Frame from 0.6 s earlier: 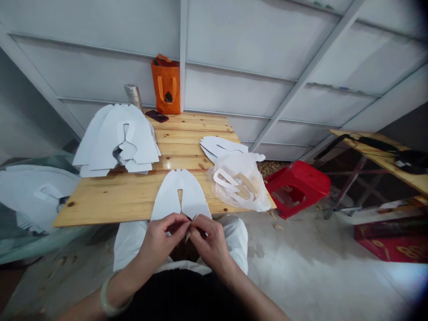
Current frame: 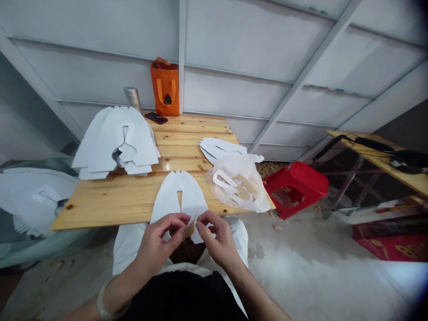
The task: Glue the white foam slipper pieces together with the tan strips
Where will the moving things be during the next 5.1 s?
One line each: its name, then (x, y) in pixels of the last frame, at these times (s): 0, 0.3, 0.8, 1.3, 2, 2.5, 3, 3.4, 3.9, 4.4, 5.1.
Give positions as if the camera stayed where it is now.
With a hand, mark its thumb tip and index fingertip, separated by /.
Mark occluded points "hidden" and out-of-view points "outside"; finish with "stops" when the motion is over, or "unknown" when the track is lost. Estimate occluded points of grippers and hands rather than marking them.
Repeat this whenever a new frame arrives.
white U-shaped adhesive strip: (194, 227) (192, 226) (189, 230) (187, 236) (176, 223) (182, 222) (188, 218) (184, 208) (181, 196) stops
tan backing paper: (189, 230) (191, 234) hidden hidden (189, 220) (192, 216) (187, 230) hidden hidden hidden hidden
left hand: (184, 228)/(184, 233) (186, 232)/(189, 237) (191, 231)/(184, 229) (190, 229)/(186, 230) (168, 212)/(168, 214) (172, 219)/(175, 221) (182, 226)/(177, 210) (176, 208)/(167, 205) (173, 193)/(173, 192) (172, 192)/(177, 189) (172, 194)/(178, 189)
right hand: (197, 224)/(197, 231) (196, 226)/(193, 232) (192, 232)/(191, 243) (193, 234)/(195, 246) (206, 225)/(204, 225) (199, 226)/(192, 228) (192, 227)/(197, 227) (194, 211)/(203, 210) (188, 192)/(188, 194) (188, 193)/(185, 195) (188, 195)/(184, 196)

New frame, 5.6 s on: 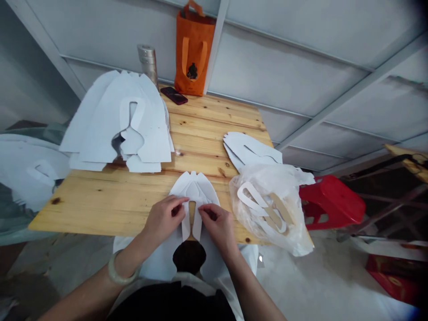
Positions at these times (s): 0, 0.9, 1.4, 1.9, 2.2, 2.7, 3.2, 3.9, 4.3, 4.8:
left hand: (182, 206)/(191, 200) (181, 208)/(190, 201) (181, 206)/(189, 200) (198, 200)/(201, 204) (200, 207)/(200, 204) (200, 206)/(200, 205) (197, 205)/(199, 205) (199, 209)/(199, 208) (196, 208)/(195, 208) (195, 205)/(198, 207)
right hand: (201, 211)/(197, 211) (200, 211)/(197, 208) (200, 212)/(196, 209) (209, 220)/(204, 213) (203, 224)/(198, 221) (206, 219)/(199, 220) (200, 217)/(197, 217) (201, 221)/(191, 217) (195, 222)/(197, 214) (198, 228)/(188, 227)

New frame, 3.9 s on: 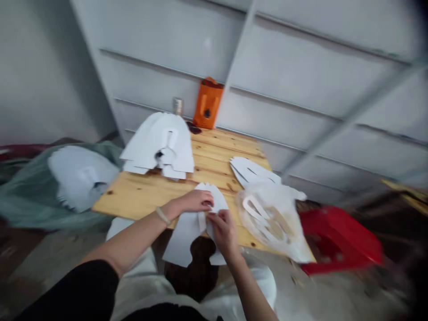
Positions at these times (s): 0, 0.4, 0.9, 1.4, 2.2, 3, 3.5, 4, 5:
white foam slipper upper: (199, 217) (199, 217) (199, 217) (199, 217) (199, 217) (199, 217) (199, 217) (199, 217) (204, 209)
left hand: (213, 211)/(213, 210) (210, 211)/(210, 210) (209, 209)/(211, 210) (211, 210)/(212, 210) (210, 212)/(211, 209) (210, 210)/(211, 209) (215, 215)/(212, 209) (213, 225)/(212, 210) (207, 195)/(208, 195)
right hand: (215, 219)/(207, 216) (211, 220)/(211, 216) (213, 223)/(205, 221) (213, 235)/(206, 230) (217, 231)/(217, 221) (212, 243)/(204, 236) (209, 245)/(202, 237) (206, 250)/(199, 243) (210, 233)/(206, 227)

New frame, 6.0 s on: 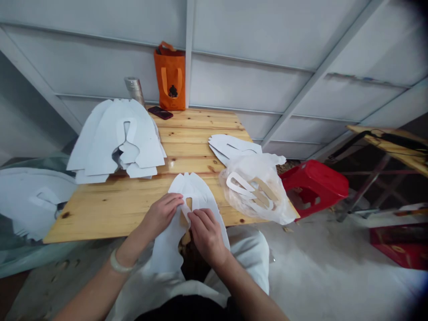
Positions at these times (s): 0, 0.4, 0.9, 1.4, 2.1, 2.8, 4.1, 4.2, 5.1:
left hand: (175, 204)/(185, 204) (176, 206)/(184, 207) (180, 212)/(187, 209) (179, 211)/(186, 209) (180, 214)/(184, 214) (185, 216)/(186, 211) (187, 216)/(185, 213) (187, 218)/(184, 213) (178, 231)/(194, 232)
right hand: (194, 219)/(184, 215) (192, 224)/(184, 222) (195, 217)/(189, 212) (194, 223)/(187, 225) (195, 245)/(184, 238) (193, 246)/(182, 238) (192, 260)/(178, 252) (192, 260)/(178, 253) (196, 257)/(186, 256)

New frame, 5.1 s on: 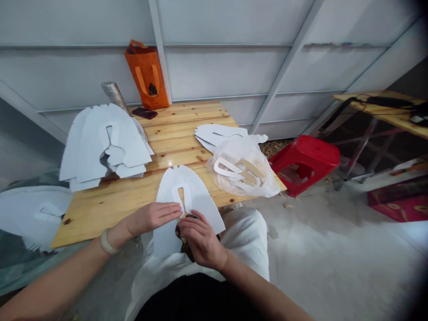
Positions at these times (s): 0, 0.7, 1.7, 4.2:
white foam slipper upper: (182, 194) (182, 194) (186, 198) (102, 145)
white U-shaped adhesive strip: (182, 197) (182, 197) (187, 200) (102, 138)
tan backing paper: (182, 226) (185, 232) (193, 240) hidden
white U-shaped adhesive strip: (227, 169) (227, 169) (227, 169) (216, 161)
left hand: (172, 218)/(186, 216) (172, 215)/(185, 213) (173, 194)/(177, 190) unknown
right hand: (189, 237)/(179, 237) (193, 237)/(189, 243) (212, 245)/(196, 241) (220, 162)/(220, 160)

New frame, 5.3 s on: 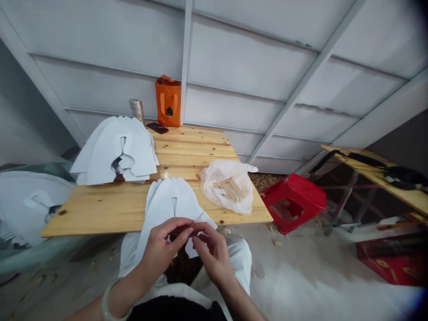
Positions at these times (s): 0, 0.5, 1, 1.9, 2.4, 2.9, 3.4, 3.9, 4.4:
white U-shaped adhesive strip: (195, 228) (194, 233) (194, 231) (192, 242) (186, 244) (190, 238) (189, 245) (191, 243) (188, 246)
left hand: (190, 229)/(194, 224) (187, 240)/(201, 225) (187, 242)/(204, 229) (190, 240)/(191, 236) (188, 232)/(186, 239) (187, 239)/(186, 244) (186, 238)/(183, 245) (187, 235)/(181, 241) (185, 236)/(177, 241)
right hand: (192, 236)/(189, 233) (195, 229)/(192, 239) (196, 230)/(193, 242) (197, 241)/(195, 252) (192, 243)/(188, 255) (194, 239)/(194, 246) (194, 238)/(195, 249) (200, 242)/(203, 255) (202, 235)/(202, 249)

